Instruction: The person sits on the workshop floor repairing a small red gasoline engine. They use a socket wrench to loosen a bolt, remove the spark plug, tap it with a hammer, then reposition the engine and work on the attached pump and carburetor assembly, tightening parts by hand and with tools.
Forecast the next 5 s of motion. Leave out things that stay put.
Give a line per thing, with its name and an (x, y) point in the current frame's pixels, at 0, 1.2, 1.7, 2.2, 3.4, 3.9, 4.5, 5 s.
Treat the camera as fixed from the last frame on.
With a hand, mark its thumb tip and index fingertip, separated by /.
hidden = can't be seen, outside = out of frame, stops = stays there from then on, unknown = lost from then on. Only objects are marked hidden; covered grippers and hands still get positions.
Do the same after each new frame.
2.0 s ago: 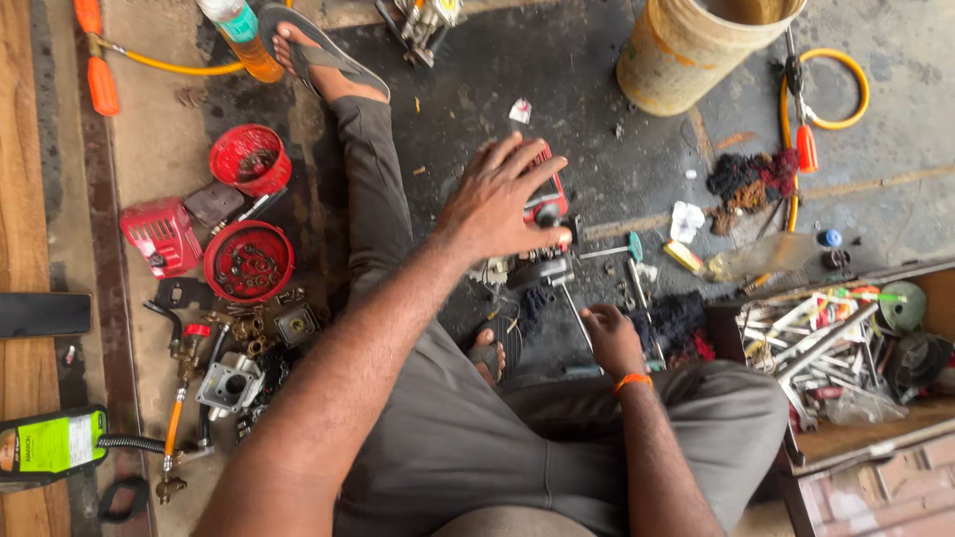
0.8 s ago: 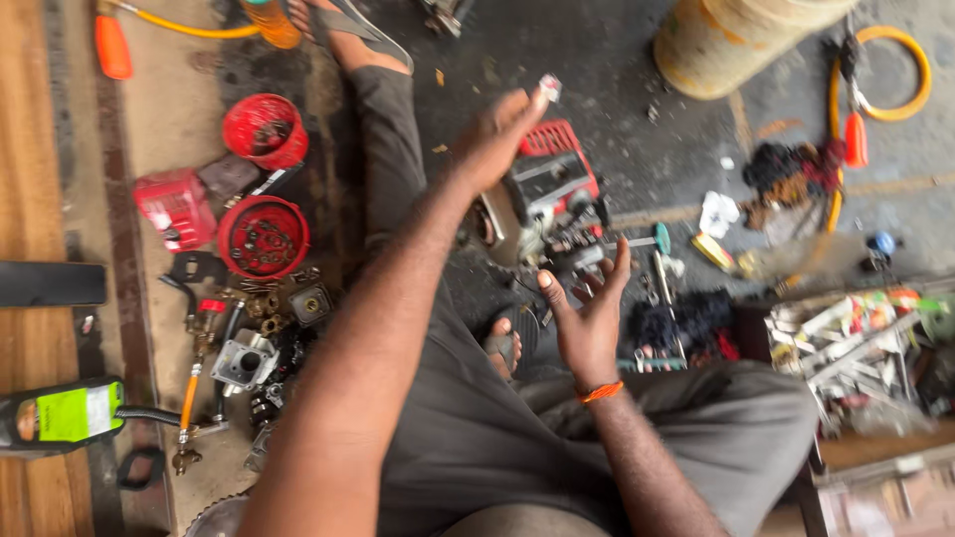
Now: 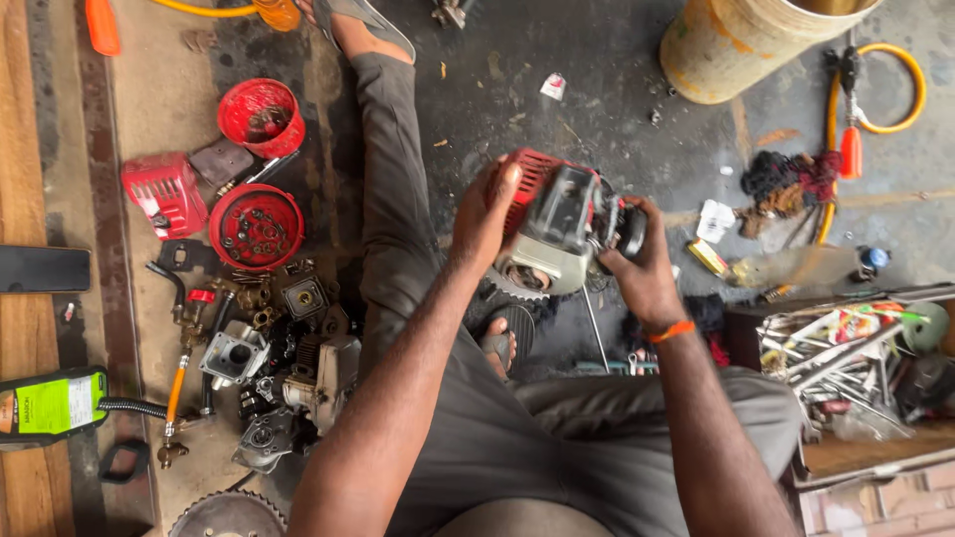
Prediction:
small red and silver gasoline engine: (552, 224) (547, 249) (539, 245) (538, 276) stops
metal pump assembly with yellow cap and red knob: (449, 10) (449, 10) (449, 10) (449, 10) (449, 10) (467, 4) (402, 156) (398, 168)
left hand: (509, 167)/(514, 154) (491, 186)/(500, 201) (479, 194)/(492, 203) (156, 174)/(185, 164) outside/(417, 28) (466, 18)/outside (388, 213)/(368, 149) (401, 213)/(378, 169)
right hand: (605, 254)/(629, 196) (612, 208)/(606, 214) (528, 288)/(614, 207) (649, 324)/(717, 283) unknown

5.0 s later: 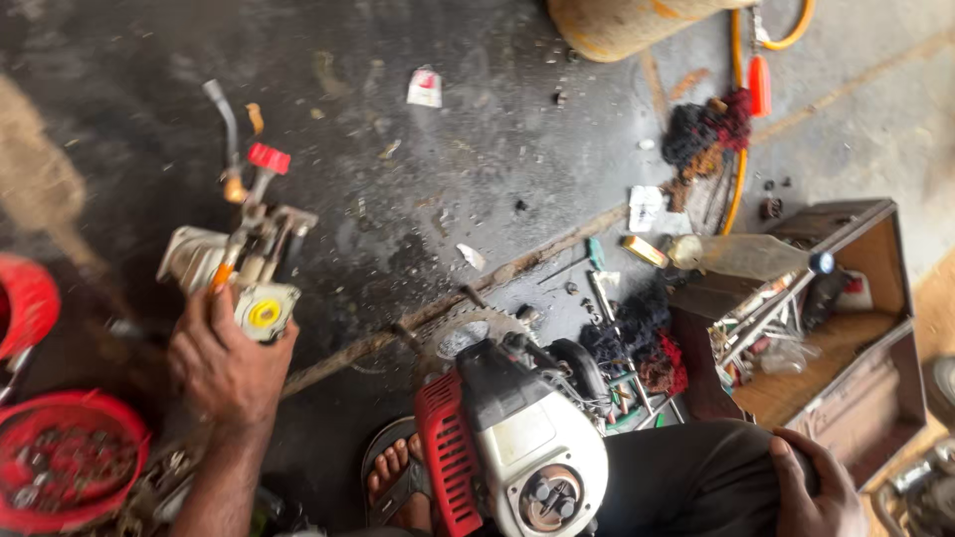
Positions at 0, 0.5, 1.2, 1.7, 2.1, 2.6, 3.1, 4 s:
small red and silver gasoline engine: (510, 440) (510, 440) (510, 440) (510, 440) (510, 440) (510, 440) (510, 440) (493, 423)
metal pump assembly with yellow cap and red knob: (246, 276) (189, 257) outside (612, 489) (605, 488) (585, 487) (603, 512) (503, 343)
left hand: (276, 313)/(215, 290) (229, 285)/(122, 260) outside outside/(544, 462) outside/(534, 455) outside/(518, 455) (565, 536)/(526, 476) (510, 388)/(404, 281)
right hand: (775, 441)/(781, 436) (754, 394)/(755, 382) (808, 501)/(678, 437) (711, 409)/(651, 387) (725, 419)/(658, 382) (708, 415)/(642, 381) (592, 429)/(583, 363) (494, 417)/(529, 354)

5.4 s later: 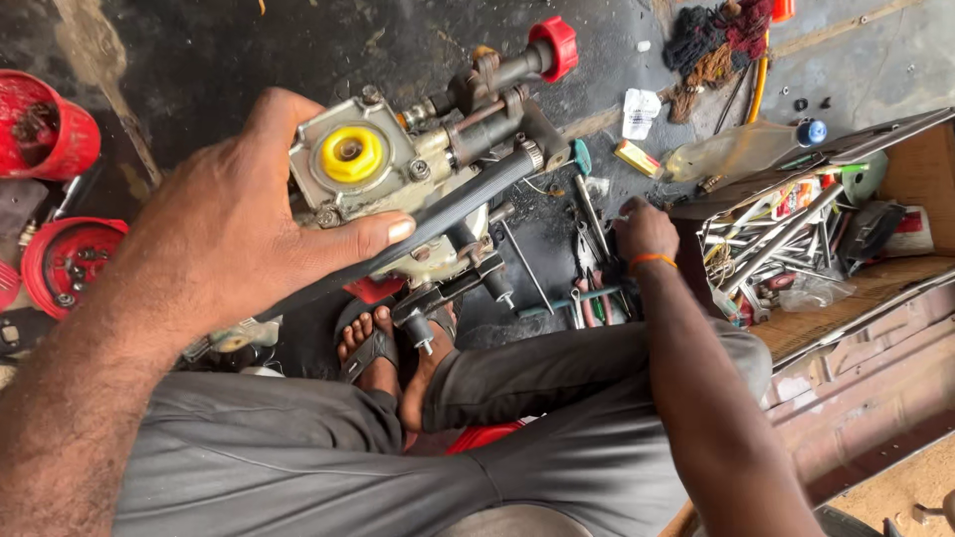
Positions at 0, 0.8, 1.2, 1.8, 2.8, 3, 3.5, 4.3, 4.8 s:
metal pump assembly with yellow cap and red knob: (395, 161) (395, 149) (390, 148) (394, 138) (413, 121) stops
left hand: (392, 231)/(315, 131) (402, 235)/(323, 134) (405, 227)/(323, 132) (410, 200)/(326, 100) (435, 170)/(343, 63) (434, 172)/(339, 63) (421, 181)/(338, 74) (436, 170)/(334, 52) (433, 174)/(337, 58)
right hand: (615, 219)/(622, 211) (590, 208)/(596, 202) (533, 229)/(533, 222) (620, 181)/(615, 173) (489, 184)/(503, 169) (491, 188)/(498, 171) (484, 188)/(500, 164) (483, 185)/(489, 172) (480, 190)/(493, 171)

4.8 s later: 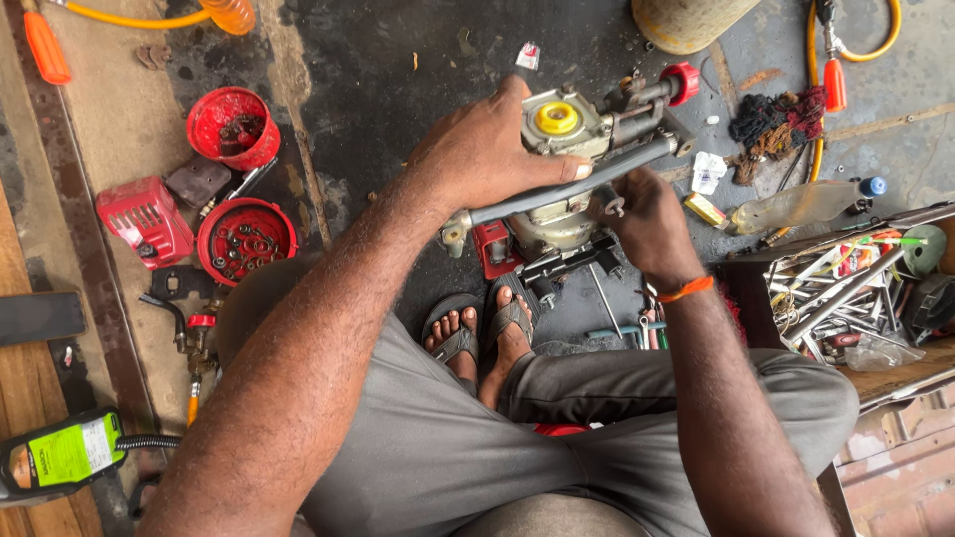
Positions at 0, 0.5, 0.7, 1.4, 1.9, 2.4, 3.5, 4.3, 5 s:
metal pump assembly with yellow cap and red knob: (577, 130) (577, 130) (578, 128) (578, 128) (579, 133) (571, 135) (543, 146) (550, 134) (527, 134)
left hand: (581, 172)/(513, 93) (580, 173)/(512, 92) (581, 173)/(512, 91) (581, 171)/(513, 92) (579, 175)/(512, 100) (571, 160)/(514, 119) (540, 80)/(548, 97) (500, 42)/(489, 41) (507, 225)/(504, 208)
right hand: (590, 208)/(602, 194) (594, 206)/(593, 177) (593, 207)/(598, 192) (598, 205)/(603, 191) (661, 366)/(682, 351) (606, 263)/(608, 252) (554, 113)/(565, 88) (550, 188)/(539, 110) (532, 175)/(525, 98)

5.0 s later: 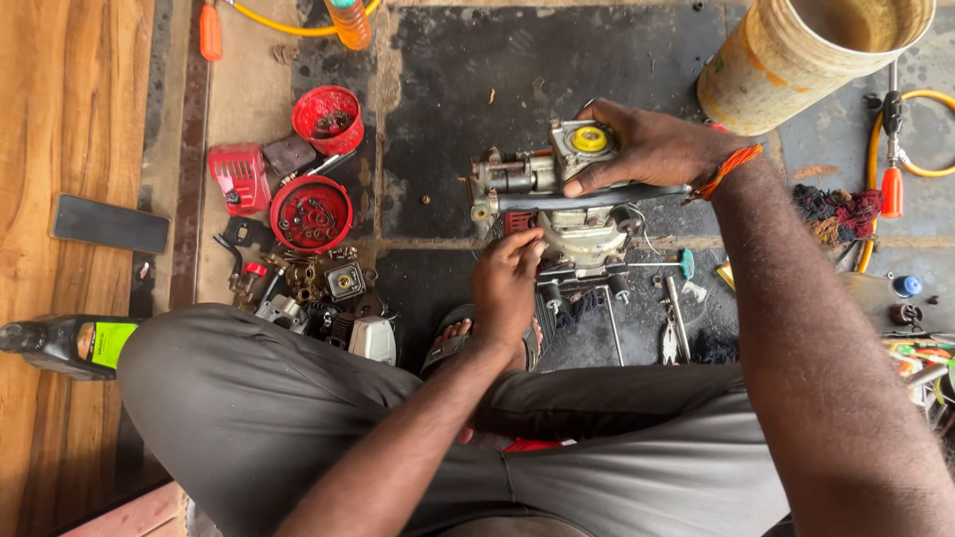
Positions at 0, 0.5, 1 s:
left hand: (539, 244)/(541, 230) (553, 233)/(553, 227) (559, 235)/(546, 235)

